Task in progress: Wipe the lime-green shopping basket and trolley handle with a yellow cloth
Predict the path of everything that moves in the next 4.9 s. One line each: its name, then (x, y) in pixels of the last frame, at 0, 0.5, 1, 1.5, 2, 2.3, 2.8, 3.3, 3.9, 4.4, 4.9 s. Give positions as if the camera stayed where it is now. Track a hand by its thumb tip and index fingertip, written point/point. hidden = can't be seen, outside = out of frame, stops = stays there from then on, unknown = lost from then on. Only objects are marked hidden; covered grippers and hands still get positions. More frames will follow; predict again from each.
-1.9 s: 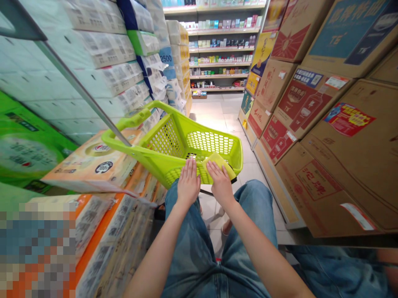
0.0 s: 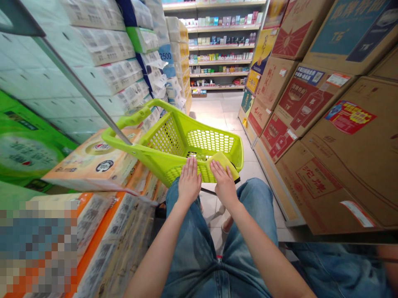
yellow cloth: (223, 165) (238, 170) (225, 165) (240, 170) (227, 166) (244, 169) (213, 163) (244, 169) (215, 164) (243, 170) (215, 164)
right hand: (221, 181)/(208, 164) (233, 183)/(226, 164) (223, 181)/(211, 164) (235, 184)/(229, 164) (225, 183)/(214, 165) (246, 189)/(239, 168) (206, 175)/(197, 161) (244, 188)/(238, 166) (210, 176)/(200, 162) (241, 186)/(234, 165) (213, 178)/(202, 163)

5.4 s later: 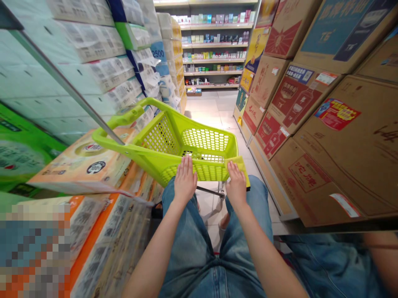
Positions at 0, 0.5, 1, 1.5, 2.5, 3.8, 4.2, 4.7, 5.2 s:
yellow cloth: (237, 169) (217, 163) (235, 169) (210, 163) (207, 164) (207, 163) (216, 163) (239, 168) (207, 163)
right hand: (233, 182)/(227, 163) (215, 178)/(203, 162) (232, 182)/(225, 163) (206, 171)/(196, 159) (197, 167)/(194, 155) (197, 169)/(195, 156) (214, 176)/(205, 159) (240, 183)/(235, 161) (198, 169)/(194, 156)

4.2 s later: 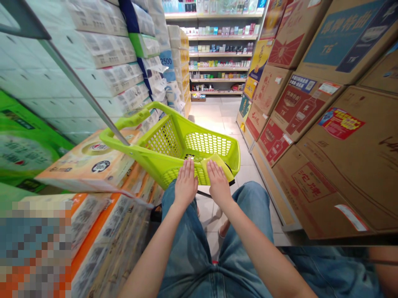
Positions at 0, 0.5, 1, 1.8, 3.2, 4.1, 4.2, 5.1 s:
yellow cloth: (218, 167) (241, 173) (209, 167) (242, 171) (240, 172) (237, 171) (240, 171) (219, 168)
right hand: (215, 181)/(207, 163) (241, 189)/(237, 166) (200, 173)/(196, 159) (245, 189)/(238, 167) (239, 188)/(233, 166) (238, 186)/(229, 166) (242, 187)/(233, 167) (217, 179)/(209, 163)

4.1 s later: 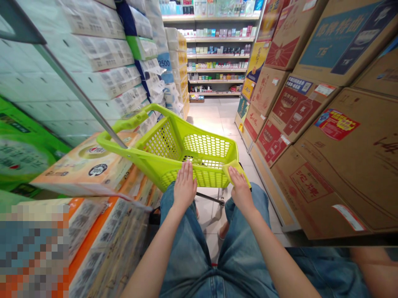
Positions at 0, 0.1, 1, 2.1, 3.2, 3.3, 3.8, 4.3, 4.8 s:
lime-green shopping trolley: (182, 151) (181, 151) (181, 150) (196, 143) (194, 142) (194, 144) (189, 149) (186, 151) (186, 152)
yellow cloth: (236, 172) (238, 173) (218, 170) (236, 165) (196, 172) (193, 175) (181, 185) (216, 176) (207, 183)
left hand: (194, 179)/(192, 162) (194, 179)/(192, 162) (194, 179)/(192, 162) (201, 168)/(198, 151) (172, 154)/(176, 144) (170, 155)/(174, 144) (166, 185)/(176, 167) (165, 189)/(173, 171) (170, 205)/(177, 185)
right hand: (237, 188)/(227, 167) (241, 188)/(231, 168) (216, 181)/(207, 165) (238, 174)/(231, 164) (194, 183)/(189, 168) (189, 185)/(186, 170) (176, 197)/(172, 181) (225, 187)/(212, 175) (206, 196)/(197, 179)

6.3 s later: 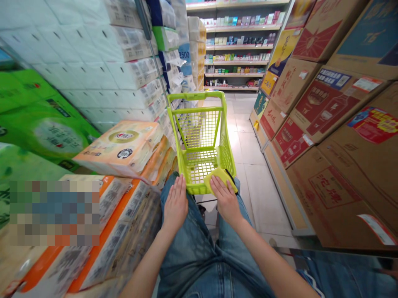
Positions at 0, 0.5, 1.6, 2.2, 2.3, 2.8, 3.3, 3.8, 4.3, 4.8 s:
yellow cloth: (221, 180) (211, 181) (204, 181) (234, 174) (235, 175) (205, 182) (240, 175) (204, 184) (237, 177) (207, 183)
left hand: (182, 196)/(185, 178) (183, 195)/(185, 177) (188, 197)/(188, 178) stops
right hand: (221, 195)/(210, 179) (207, 194)/(198, 178) (197, 194)/(189, 179) (237, 189)/(228, 172) (236, 190)/(228, 172) (199, 196)/(190, 181) (242, 192)/(235, 172) (199, 199)/(189, 183) (238, 195)/(229, 176) (201, 199)/(193, 183)

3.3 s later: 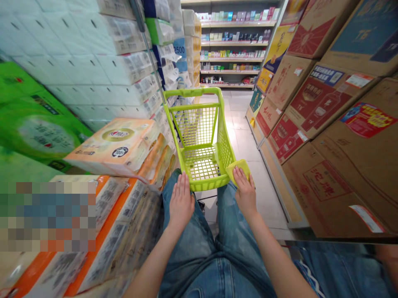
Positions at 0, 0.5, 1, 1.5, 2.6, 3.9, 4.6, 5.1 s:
yellow cloth: (239, 171) (204, 181) (236, 174) (206, 181) (205, 179) (226, 176) (203, 180) (232, 174)
right hand: (241, 188)/(234, 169) (198, 196)/(189, 181) (237, 191)/(228, 172) (201, 197)/(192, 181) (200, 195)/(191, 179) (227, 193)/(218, 175) (197, 194)/(188, 179) (233, 192)/(225, 173)

